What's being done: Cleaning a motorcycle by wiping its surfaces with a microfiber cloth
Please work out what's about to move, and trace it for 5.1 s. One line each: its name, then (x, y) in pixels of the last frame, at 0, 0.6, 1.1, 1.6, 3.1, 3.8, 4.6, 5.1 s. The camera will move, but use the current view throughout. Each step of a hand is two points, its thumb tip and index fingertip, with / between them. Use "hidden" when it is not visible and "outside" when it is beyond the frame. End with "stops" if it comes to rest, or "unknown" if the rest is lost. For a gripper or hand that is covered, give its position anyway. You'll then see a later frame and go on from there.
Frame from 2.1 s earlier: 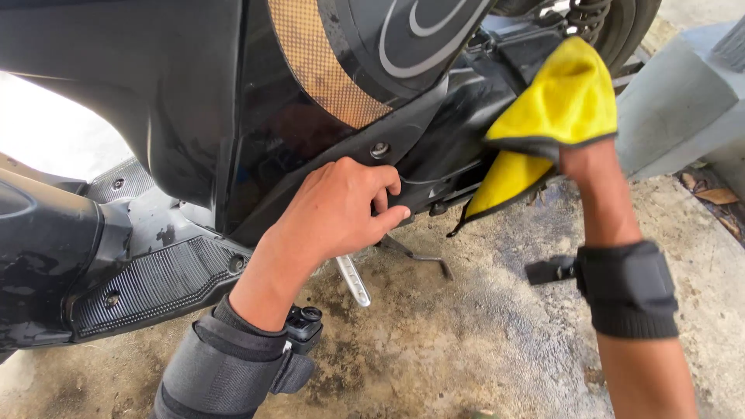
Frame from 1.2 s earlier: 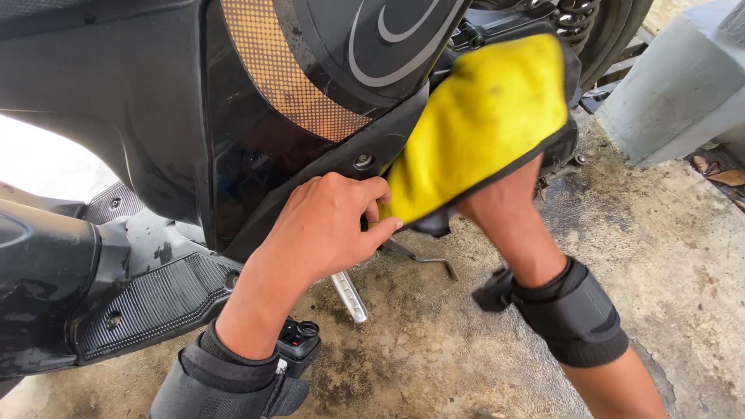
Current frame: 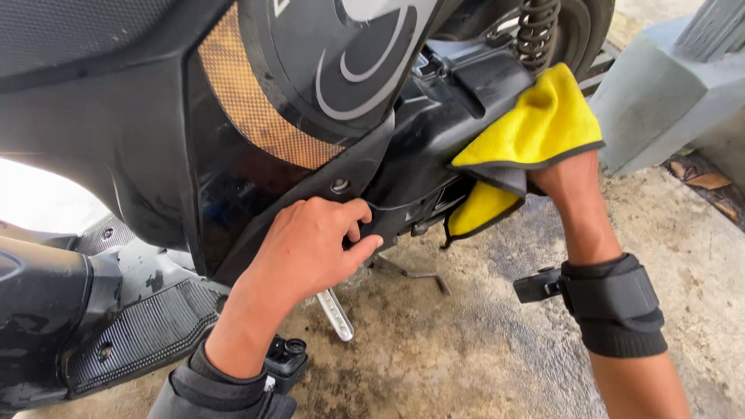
yellow and gray microfiber cloth: (530, 142) (443, 149) (443, 155) (457, 145) (431, 177) (428, 177) (449, 159) (417, 205)
left hand: (375, 241)/(362, 222) (374, 237)/(357, 224) (372, 242)/(354, 231) (373, 243)/(360, 224) (373, 240)/(357, 227) (373, 240)/(356, 228) (363, 232)/(350, 232) (342, 238)/(335, 237)
right hand: (515, 117)/(529, 94) (371, 174)/(369, 131) (367, 184)/(359, 135) (399, 153)/(422, 102) (381, 192)/(386, 148) (354, 206)/(350, 165) (400, 121)/(414, 69) (366, 240)/(354, 206)

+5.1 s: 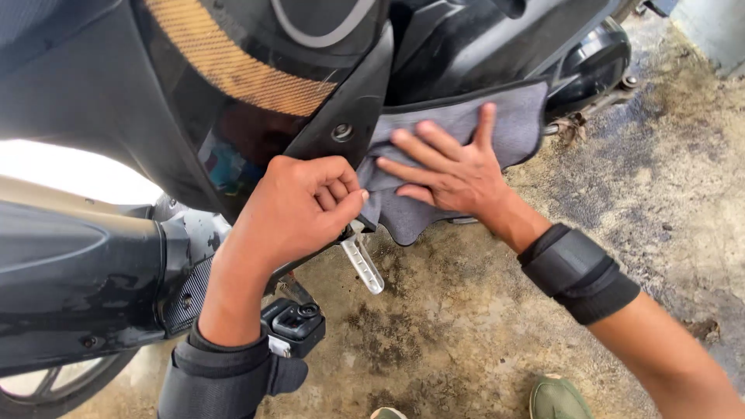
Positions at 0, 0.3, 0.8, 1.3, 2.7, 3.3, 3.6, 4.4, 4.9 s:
yellow and gray microfiber cloth: (448, 151) (488, 161) (535, 208) (441, 234) (433, 208) (507, 198) (492, 183) (516, 165) (507, 181)
left hand: (357, 198)/(350, 198) (351, 195)/(349, 197) (350, 187)/(353, 183) (352, 193)/(355, 183) (350, 198)/(351, 182) (347, 192)/(350, 182) stops
right hand: (394, 196)/(377, 160) (438, 188)/(454, 150) (455, 217)/(468, 184) (397, 225)/(425, 197) (407, 202)/(412, 193) (464, 206)/(479, 181) (475, 179)/(478, 167) (494, 175)/(495, 146) (476, 178)/(479, 157)

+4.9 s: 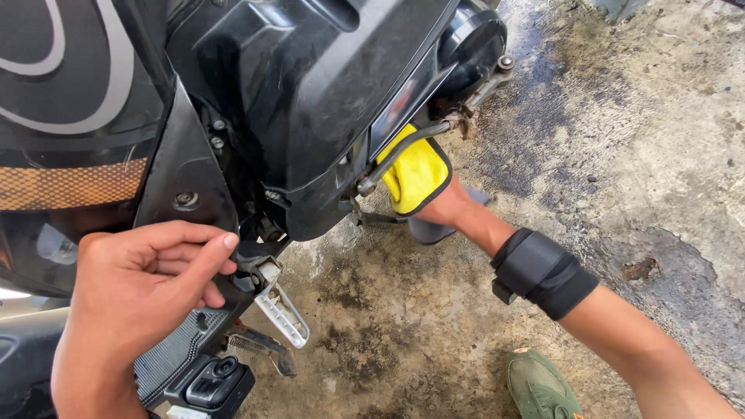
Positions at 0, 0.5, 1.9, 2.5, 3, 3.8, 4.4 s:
yellow and gray microfiber cloth: (419, 177) (446, 171) (440, 170) (491, 114) (526, 43) (476, 67) (465, 83)
right hand: (388, 181)/(385, 160) (430, 203)/(425, 176) (434, 183)/(439, 172) (471, 128)/(472, 111) (522, 52)/(506, 24) (455, 97)/(436, 63) (424, 135)/(414, 102)

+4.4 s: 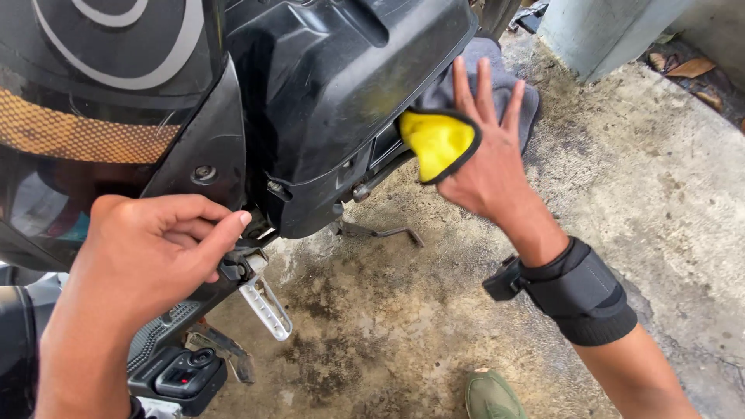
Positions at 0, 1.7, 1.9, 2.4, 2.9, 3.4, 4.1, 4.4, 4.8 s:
yellow and gray microfiber cloth: (468, 112) (212, 122) (148, 216) (218, 290) (144, 375) (69, 375) (110, 379) (119, 352) (141, 317)
left hand: (242, 221)/(231, 219) (169, 292)/(162, 296) (147, 316)/(139, 324) (141, 355)/(128, 360) (171, 325)/(174, 309) (193, 312)/(194, 305) (179, 346)/(159, 324) (180, 345)/(159, 318) (179, 341)/(166, 311)
right hand: (426, 152)/(420, 122) (235, 101)/(144, 33) (179, 260)/(100, 251) (243, 334)/(199, 305) (163, 386)/(125, 384) (81, 389)/(58, 364) (99, 388)/(100, 376) (115, 377)/(86, 363) (148, 324)/(140, 301)

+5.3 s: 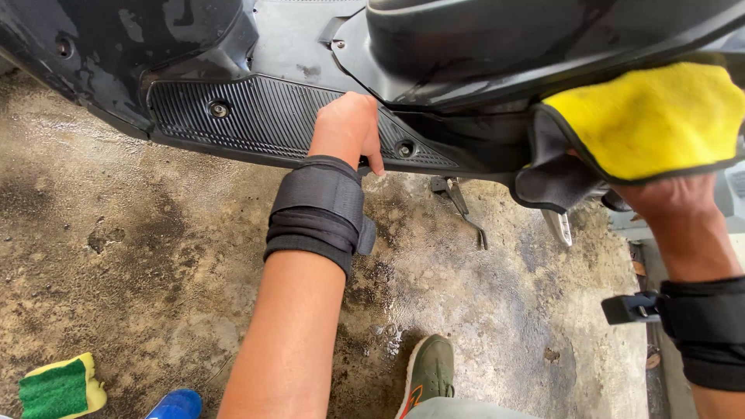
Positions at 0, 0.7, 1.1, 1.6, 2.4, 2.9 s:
yellow and gray microfiber cloth: (629, 130) (700, 80) (520, 113) (601, 41) (547, 118) (517, 114)
left hand: (374, 174)/(358, 141) (378, 179)/(364, 147) (372, 173)/(359, 136) (378, 144)/(375, 127) (381, 142)/(374, 144) (371, 134)/(370, 128)
right hand: (572, 146)/(585, 95) (702, 33)/outside (458, 134)/(467, 79) (578, 112)/(579, 17) (544, 159)/(498, 105) (503, 151)/(452, 110)

